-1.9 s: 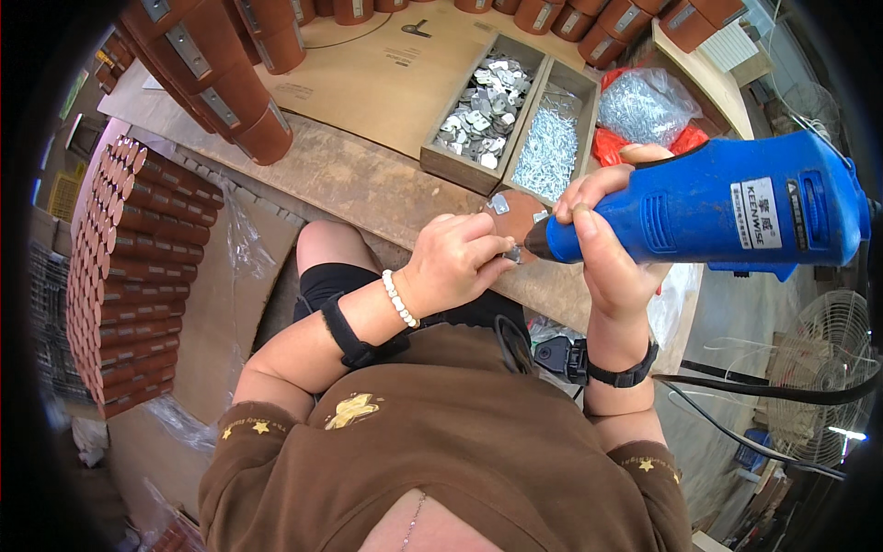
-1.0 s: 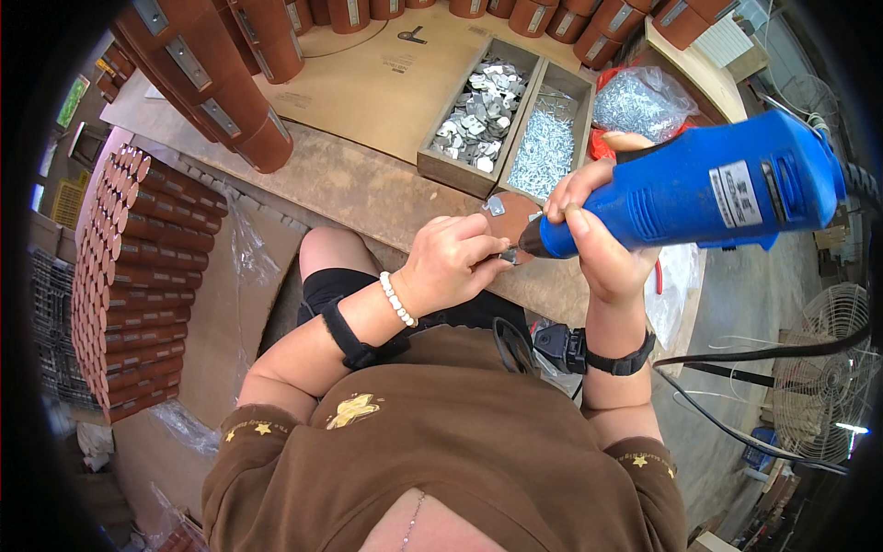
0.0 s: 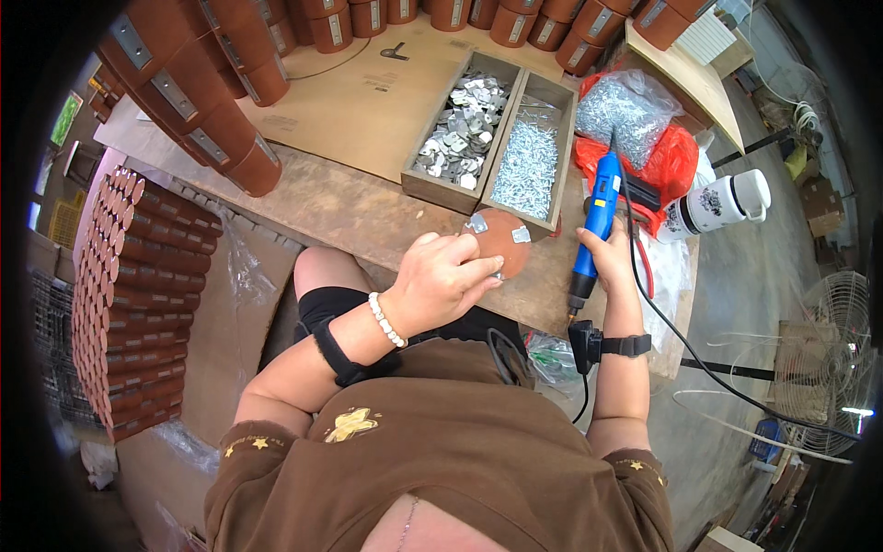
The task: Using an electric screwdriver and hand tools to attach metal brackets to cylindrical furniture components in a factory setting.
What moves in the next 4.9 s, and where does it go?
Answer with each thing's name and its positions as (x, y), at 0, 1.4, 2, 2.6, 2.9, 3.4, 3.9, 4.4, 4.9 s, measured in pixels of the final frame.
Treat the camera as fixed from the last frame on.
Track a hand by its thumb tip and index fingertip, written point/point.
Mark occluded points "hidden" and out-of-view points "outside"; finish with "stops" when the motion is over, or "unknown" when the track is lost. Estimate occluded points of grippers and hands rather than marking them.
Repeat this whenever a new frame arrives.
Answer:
blue electric screwdriver: (599, 221) (613, 205) (595, 198) stops
red-handled manual screwdriver: hidden hidden hidden (626, 246) (579, 258) (557, 263) (537, 261) (545, 250) (530, 245)
left hand: (491, 283)/(496, 265) (476, 254)/(480, 212) (481, 252)/(485, 213) (492, 286)/(497, 258) (493, 284)/(493, 255) unknown
right hand: (580, 230)/(599, 214) (608, 225)/(633, 194) (557, 239)/(557, 210) (636, 233)/(646, 231) (612, 239)/(612, 244) (620, 237)/(586, 253) (578, 247)/(564, 268) (575, 216)/(574, 195) (548, 218)/(550, 195)

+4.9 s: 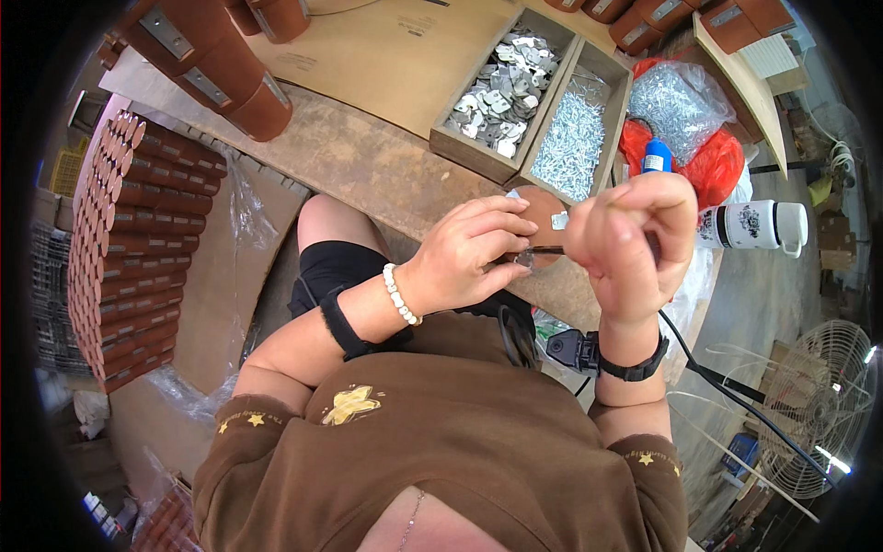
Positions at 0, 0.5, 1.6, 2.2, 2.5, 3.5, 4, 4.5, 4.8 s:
red-handled manual screwdriver: (586, 250) (604, 259) (632, 238) (620, 226) (598, 254) (585, 255) (581, 244) (569, 246) (582, 233)
left hand: (518, 267)/(519, 245) (518, 276)/(531, 227) (519, 261)/(519, 191) (530, 265)/(549, 200) (509, 262)/(547, 232) (515, 251)/(522, 214) (510, 266)/(515, 227) stops
right hand: (612, 222)/(620, 196) (651, 249)/(665, 228) (686, 217)/(699, 207) (643, 180)/(642, 165) (629, 221)/(633, 196) (608, 240)/(633, 230) (633, 187)/(623, 189) (592, 239)/(602, 205) (627, 186)/(630, 191)

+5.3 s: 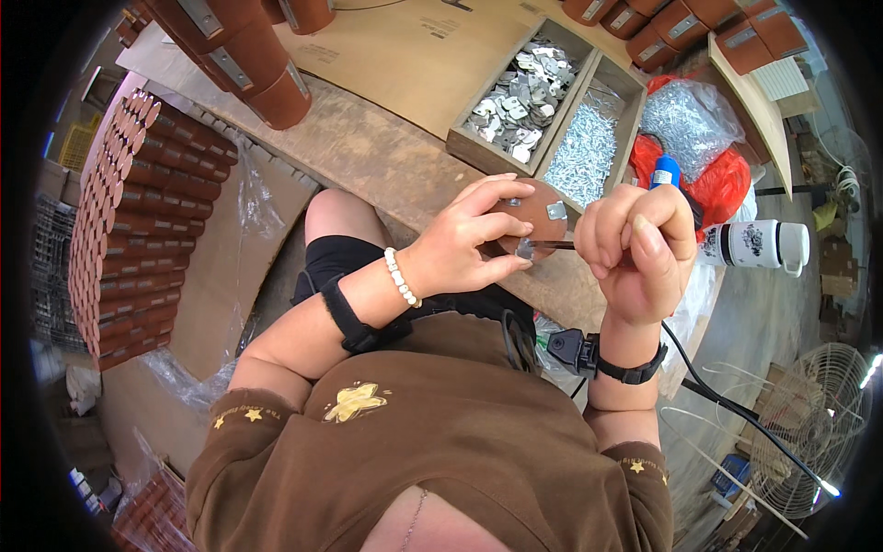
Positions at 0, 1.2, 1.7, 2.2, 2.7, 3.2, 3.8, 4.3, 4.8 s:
right hand: (647, 225)/(637, 245) (626, 214)/(619, 244) (623, 241)/(632, 242) (647, 191)/(635, 221) (586, 250)/(601, 262) (616, 196)/(613, 227) (617, 230)/(619, 244) (626, 189)/(623, 212) (593, 238)/(606, 242)

